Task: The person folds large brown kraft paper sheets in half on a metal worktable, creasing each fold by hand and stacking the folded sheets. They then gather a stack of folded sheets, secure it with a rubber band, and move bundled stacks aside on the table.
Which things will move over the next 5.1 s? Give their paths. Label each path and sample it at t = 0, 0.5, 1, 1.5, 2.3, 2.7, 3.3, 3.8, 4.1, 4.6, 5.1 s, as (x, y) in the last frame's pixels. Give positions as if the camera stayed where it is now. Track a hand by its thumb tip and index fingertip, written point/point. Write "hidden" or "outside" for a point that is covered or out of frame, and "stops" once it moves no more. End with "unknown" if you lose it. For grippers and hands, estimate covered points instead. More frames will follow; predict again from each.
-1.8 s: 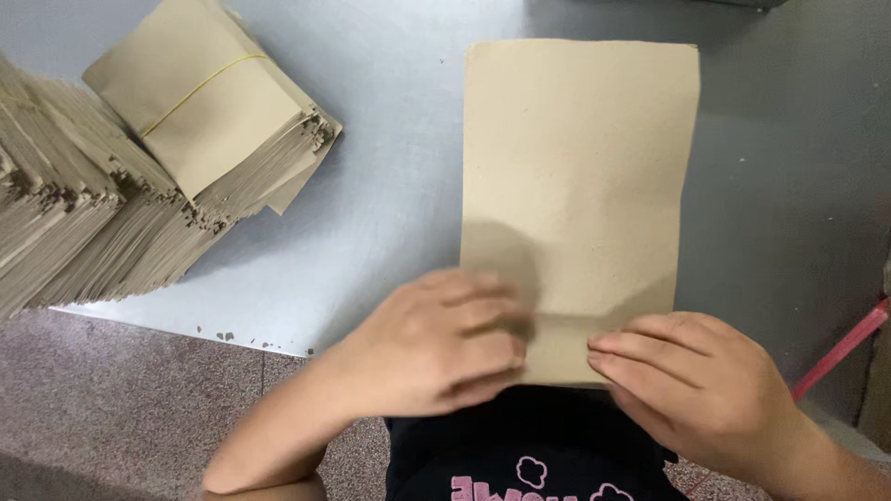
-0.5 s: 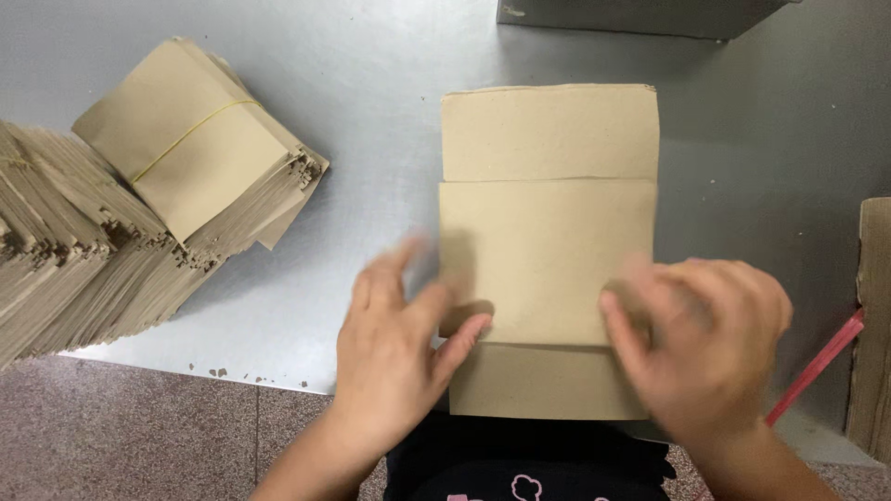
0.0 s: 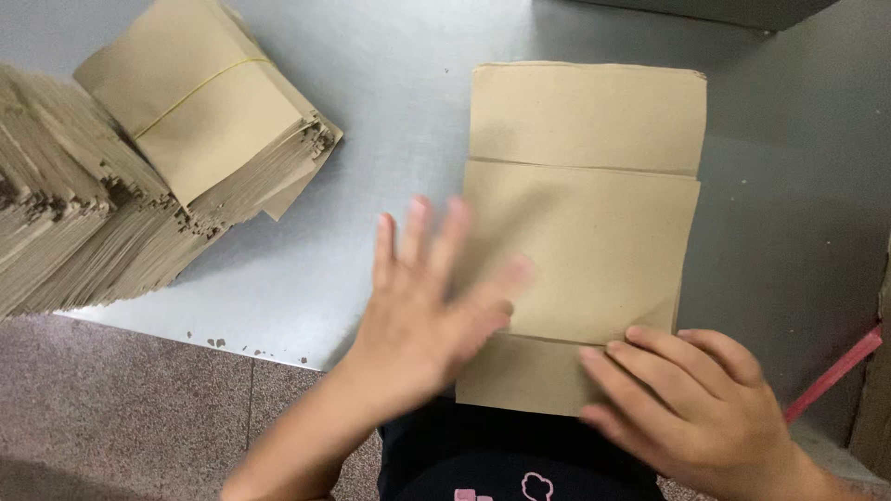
brown kraft paper sheet: (576, 253) (575, 253) (561, 255) (396, 206) (386, 224) (378, 225) stops
brown kraft paper sheet: hidden hidden hidden (590, 228) (590, 228) (583, 226) (573, 231) (572, 236) (564, 226) stops
left hand: (492, 314)/(523, 255) (479, 337)/(523, 293) (440, 347)/(462, 309) (363, 282)/(384, 253) (342, 277)/(360, 199) (514, 419)/(526, 395) (483, 341)/(519, 318) (504, 287)/(496, 247) (503, 240)/(487, 184) (498, 229)/(500, 205) (521, 287)/(472, 186)
right hand: (580, 409)/(581, 355) (659, 398)/(652, 360) (589, 429)/(578, 379) (618, 426)/(601, 378) (605, 411)/(600, 382) (601, 420)/(590, 378) (627, 403)/(581, 347) (658, 286)/(678, 275) (654, 244)/(703, 185) (632, 235)/(680, 187) (571, 349)/(577, 300)

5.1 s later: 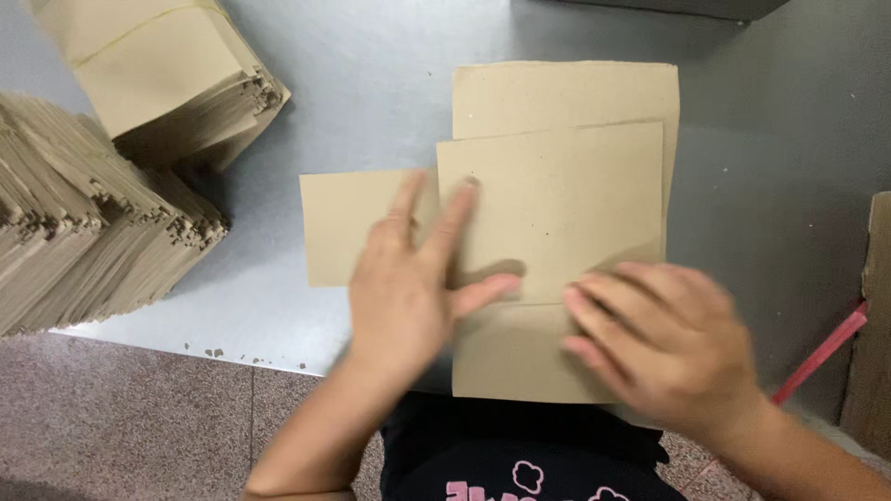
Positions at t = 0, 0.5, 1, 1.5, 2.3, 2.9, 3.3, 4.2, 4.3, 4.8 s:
brown kraft paper sheet: (551, 216) (554, 209) (390, 223) (379, 229) stops
left hand: (512, 283)/(460, 186) (488, 300)/(518, 253) (370, 290)/(386, 257) (497, 417)/(507, 376) (498, 395)/(493, 369) (494, 413)/(493, 376) (483, 406)/(500, 382) (508, 362)/(495, 357) (504, 372)/(494, 364) (497, 413)/(494, 381)
right hand: (563, 342)/(567, 293) (565, 407)/(567, 367) (568, 408)/(559, 373) (571, 405)/(557, 367) (578, 403)/(556, 368) (568, 409)/(551, 353) (550, 397)/(537, 369) (568, 399)/(557, 373) (567, 405)/(553, 374) (575, 406)/(556, 373)

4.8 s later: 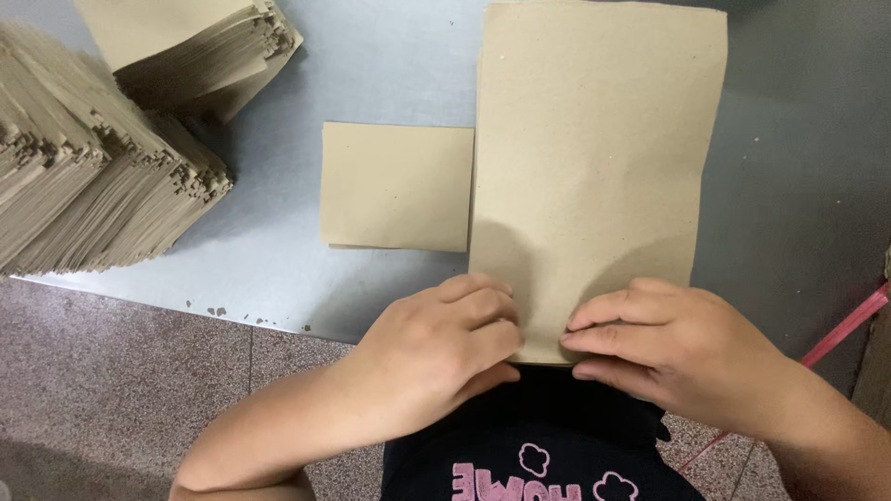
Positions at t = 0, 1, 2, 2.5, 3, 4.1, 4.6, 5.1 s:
brown kraft paper sheet: (590, 181) (589, 184) (573, 217) (575, 213) (583, 206) (390, 177) stops
brown kraft paper sheet: hidden hidden hidden hidden hidden (585, 186) (584, 185) (582, 222)
left hand: (508, 381)/(507, 348) (498, 318)/(531, 279) (508, 279)/(488, 191) (511, 271)/(516, 224) (510, 297)/(516, 229) (527, 381)/(531, 349) (505, 354)/(528, 327) (486, 297)/(506, 283)
right hand: (586, 378)/(568, 345) (587, 385)/(571, 346) (651, 259)/(722, 172) (638, 254)/(671, 209) (657, 338)/(668, 298) (592, 378)/(578, 336) (595, 376)/(600, 359) (655, 337)/(628, 288)

